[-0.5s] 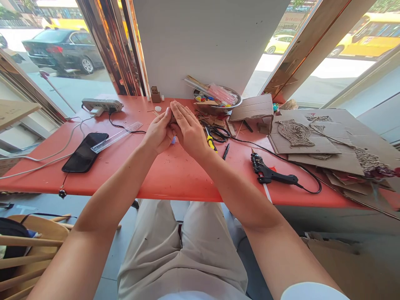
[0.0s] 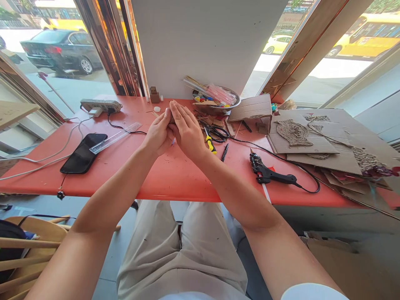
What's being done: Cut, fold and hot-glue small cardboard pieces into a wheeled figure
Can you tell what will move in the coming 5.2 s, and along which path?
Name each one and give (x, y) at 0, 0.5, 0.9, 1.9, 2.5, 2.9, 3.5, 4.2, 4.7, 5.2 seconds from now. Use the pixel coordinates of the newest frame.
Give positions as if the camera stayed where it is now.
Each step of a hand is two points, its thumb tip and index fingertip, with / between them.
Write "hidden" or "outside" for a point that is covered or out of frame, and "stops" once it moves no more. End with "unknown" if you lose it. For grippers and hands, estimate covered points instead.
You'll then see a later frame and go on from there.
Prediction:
small folded cardboard tube: (172, 119) (172, 119) (179, 119) (184, 119) (183, 118) (181, 118) (175, 113) (174, 115) (174, 116) (176, 119)
left hand: (168, 108)/(173, 107) (170, 106)/(174, 110) (171, 109)/(178, 113) (184, 108)/(184, 115) (181, 111)/(183, 104) (179, 112)/(170, 108) (175, 114)/(170, 106) (183, 120)/(177, 108) (184, 122)/(181, 110) (182, 126)/(185, 110)
right hand: (169, 121)/(156, 103) (168, 122)/(157, 105) (168, 123)/(160, 105) (170, 125)/(170, 113) (168, 128)/(171, 110) (169, 125)/(169, 113) (171, 121)/(173, 116) (174, 115)/(171, 113) (174, 117)/(171, 115) (175, 115)/(170, 112)

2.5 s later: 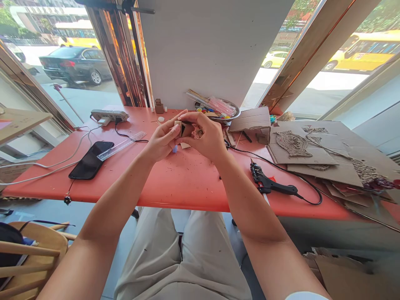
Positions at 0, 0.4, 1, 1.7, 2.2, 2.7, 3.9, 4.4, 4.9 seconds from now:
small folded cardboard tube: (186, 129) (184, 129) (178, 125) (178, 126) (178, 127) (180, 130) (184, 132) (186, 133) (184, 136)
left hand: (185, 123)/(186, 116) (182, 125)/(175, 120) (179, 127)/(175, 118) (186, 132)/(180, 120) (186, 133)/(185, 121) (185, 136)/(188, 121) (186, 137)/(187, 132) (185, 135)/(183, 135) (181, 136)/(181, 136)
right hand: (172, 138)/(175, 122) (173, 135)/(174, 125) (175, 132)/(177, 127) (177, 126)/(175, 124) (178, 128)/(175, 126) (178, 126)/(174, 123) (181, 126)/(178, 129) (184, 141)/(174, 128) (184, 141)/(171, 134)

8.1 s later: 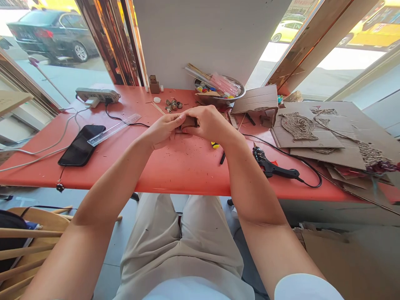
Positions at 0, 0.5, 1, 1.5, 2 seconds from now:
small folded cardboard tube: (189, 122) (198, 144) (197, 144) (194, 141) (193, 142)
left hand: (192, 111)/(194, 119) (194, 140)/(187, 143) (194, 152)/(202, 133) (194, 149)/(198, 141) (194, 148)/(198, 140)
right hand: (183, 128)/(173, 124) (193, 150)/(191, 150) (198, 152)/(195, 135) (268, 189)/(263, 170) (278, 174)/(263, 160)

